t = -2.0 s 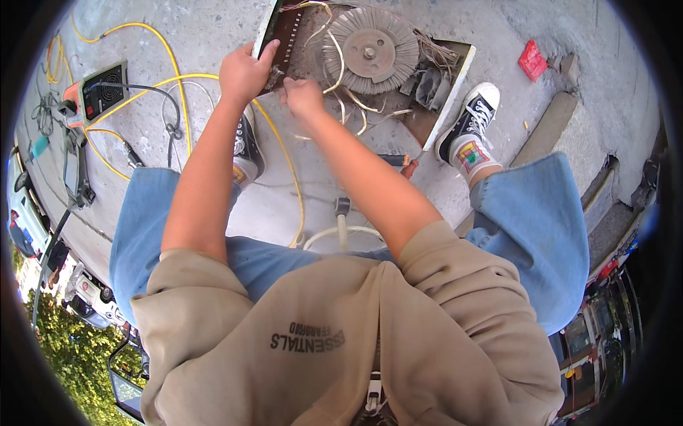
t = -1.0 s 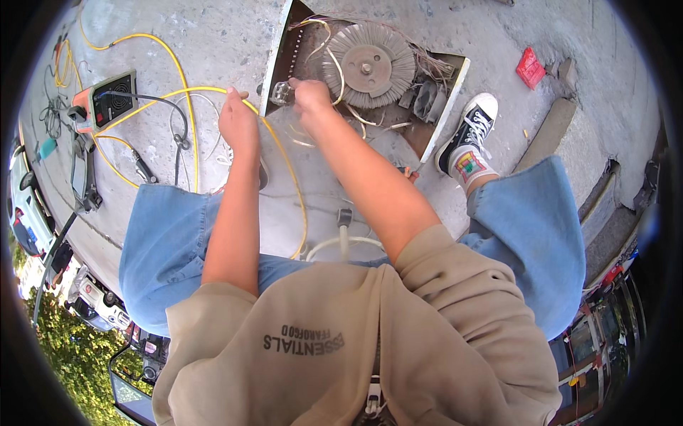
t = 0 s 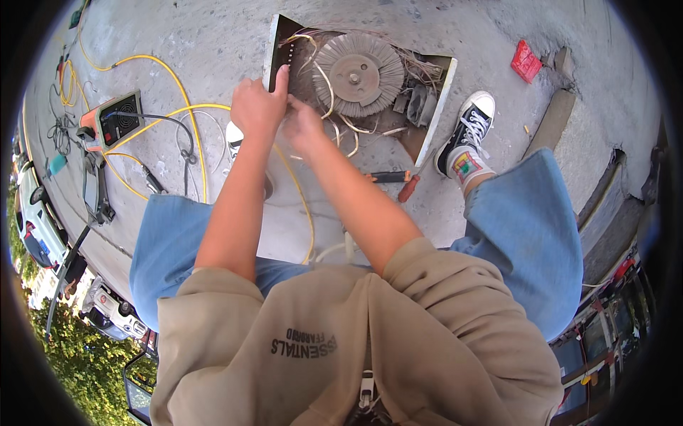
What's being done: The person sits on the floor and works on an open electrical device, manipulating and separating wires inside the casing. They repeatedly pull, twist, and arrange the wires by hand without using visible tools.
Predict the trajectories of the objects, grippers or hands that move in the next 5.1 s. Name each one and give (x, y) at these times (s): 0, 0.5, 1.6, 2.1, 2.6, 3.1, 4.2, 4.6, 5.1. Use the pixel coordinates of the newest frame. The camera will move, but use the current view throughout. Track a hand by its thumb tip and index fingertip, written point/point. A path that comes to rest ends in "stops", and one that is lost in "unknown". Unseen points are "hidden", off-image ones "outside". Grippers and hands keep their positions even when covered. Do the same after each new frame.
left hand: (285, 70)/(263, 89) (269, 72)/(252, 101) (274, 72)/(256, 96) (272, 78)/(260, 88) (270, 79)/(260, 88) (271, 79)/(260, 88) (274, 77)/(265, 85) stops
right hand: (286, 95)/(290, 106) (276, 105)/(275, 113) (296, 89)/(287, 100) (298, 47)/(300, 31) (282, 53)/(287, 49) (283, 45)/(291, 46) (287, 42)/(294, 40) (284, 58)/(297, 52) (299, 58)/(308, 51)

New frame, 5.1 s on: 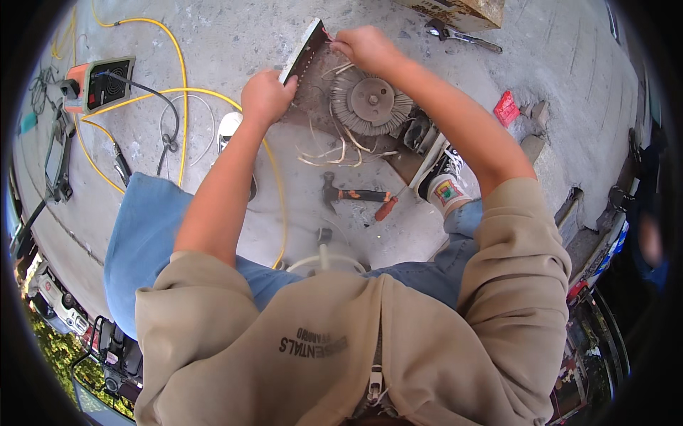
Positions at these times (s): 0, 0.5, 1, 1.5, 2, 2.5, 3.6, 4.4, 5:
open metal device casing with toroidal transformer and wires: (366, 104) (367, 105) (367, 106) (367, 103) (362, 105) (368, 106) (368, 105) (397, 131) (399, 131)
thin red wire: (330, 42) (340, 47) (429, 63) (384, 40) (354, 31) (376, 23) (335, 10) stops
left hand: (295, 79)/(277, 84) (294, 79)/(281, 81) (298, 78)/(286, 84) (300, 80)/(288, 84) (302, 82)/(291, 87) (301, 79)/(289, 84) (292, 86)/(275, 91) (365, 183)/(351, 199) (400, 178)/(394, 189)
right hand: (325, 66)/(332, 62) (349, 57)/(342, 50) (440, 69)/(438, 64) (389, 45)/(400, 45) (356, 32)/(369, 30) (390, 22)/(403, 19) (417, 146)/(426, 147) (465, 102)/(463, 90) (462, 126)/(469, 125)

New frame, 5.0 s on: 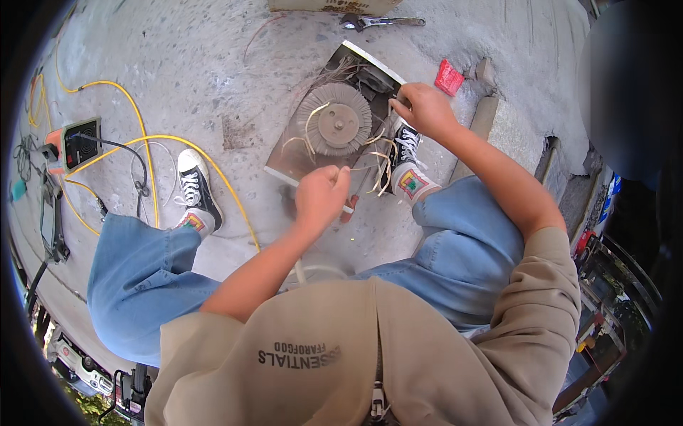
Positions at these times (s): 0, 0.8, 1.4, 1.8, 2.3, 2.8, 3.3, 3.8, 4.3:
left hand: (343, 172)/(341, 185) (350, 77)/(373, 76) (351, 76)/(350, 69) (366, 79)/(360, 68) (361, 77)/(359, 72) (359, 81)/(352, 88) (355, 80)/(351, 94) (340, 102)/(332, 121) (347, 102)/(336, 117)
right hand: (396, 105)/(404, 102) (371, 79)/(350, 88) (405, 55)/(404, 66) (404, 70)/(410, 84) (406, 70)/(410, 84) (380, 97)/(390, 95) (386, 100)/(383, 83) (385, 126)/(374, 99) (388, 123)/(382, 100)

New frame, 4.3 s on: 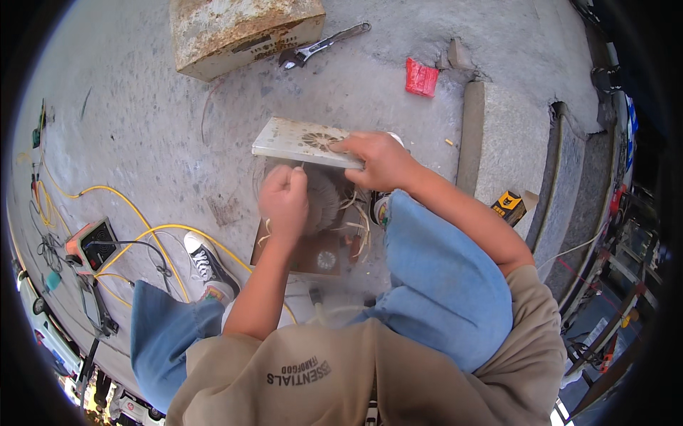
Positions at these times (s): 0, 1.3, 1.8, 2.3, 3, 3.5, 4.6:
open metal device casing with toroidal transformer and wires: (309, 200) (292, 190) (297, 192) stops
left hand: (299, 168)/(293, 188) (314, 126)/(325, 143) (321, 126)/(332, 144) (276, 128)/(288, 146) (291, 122)/(288, 117) (290, 124)/(291, 122) (291, 112)/(289, 109)
right hand: (352, 172)/(338, 149) (340, 113)/(356, 109) (344, 119)/(357, 114) (335, 109)/(356, 107) stops

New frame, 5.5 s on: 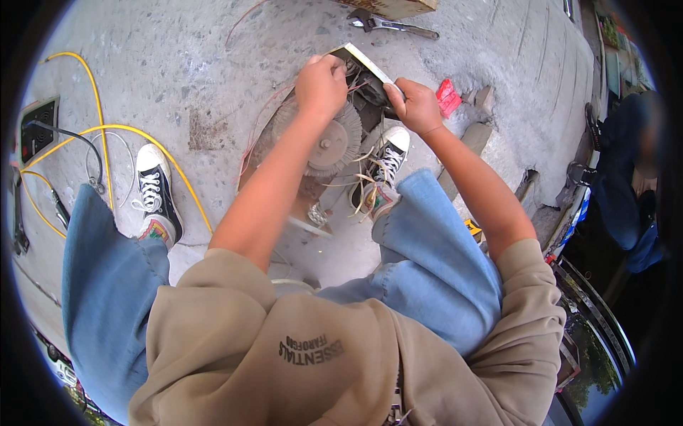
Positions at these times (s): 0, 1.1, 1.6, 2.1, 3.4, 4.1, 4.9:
left hand: (341, 68)/(339, 68) (338, 73)/(335, 71) (335, 71)/(332, 71) (330, 63)/(322, 68) (346, 78)/(339, 74) (342, 73)/(337, 73) (340, 63)/(334, 63)

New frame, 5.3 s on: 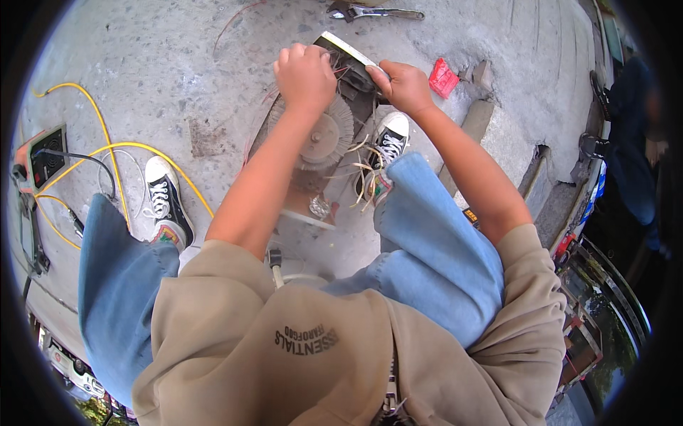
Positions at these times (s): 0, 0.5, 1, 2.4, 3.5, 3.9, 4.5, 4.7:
left hand: (327, 57)/(323, 56) (328, 50)/(321, 52) (332, 68)/(323, 63) (291, 73)/(310, 73) (310, 138)/(372, 150) (439, 244)/(455, 229) (509, 365)/(504, 342) (513, 323)/(501, 306)
right hand: (367, 72)/(385, 78) (370, 63)/(386, 68) (369, 70)/(385, 71) (327, 75)/(304, 72) (355, 136)/(334, 122) (432, 215)/(424, 195) (485, 331)/(489, 314) (485, 301)/(483, 281)

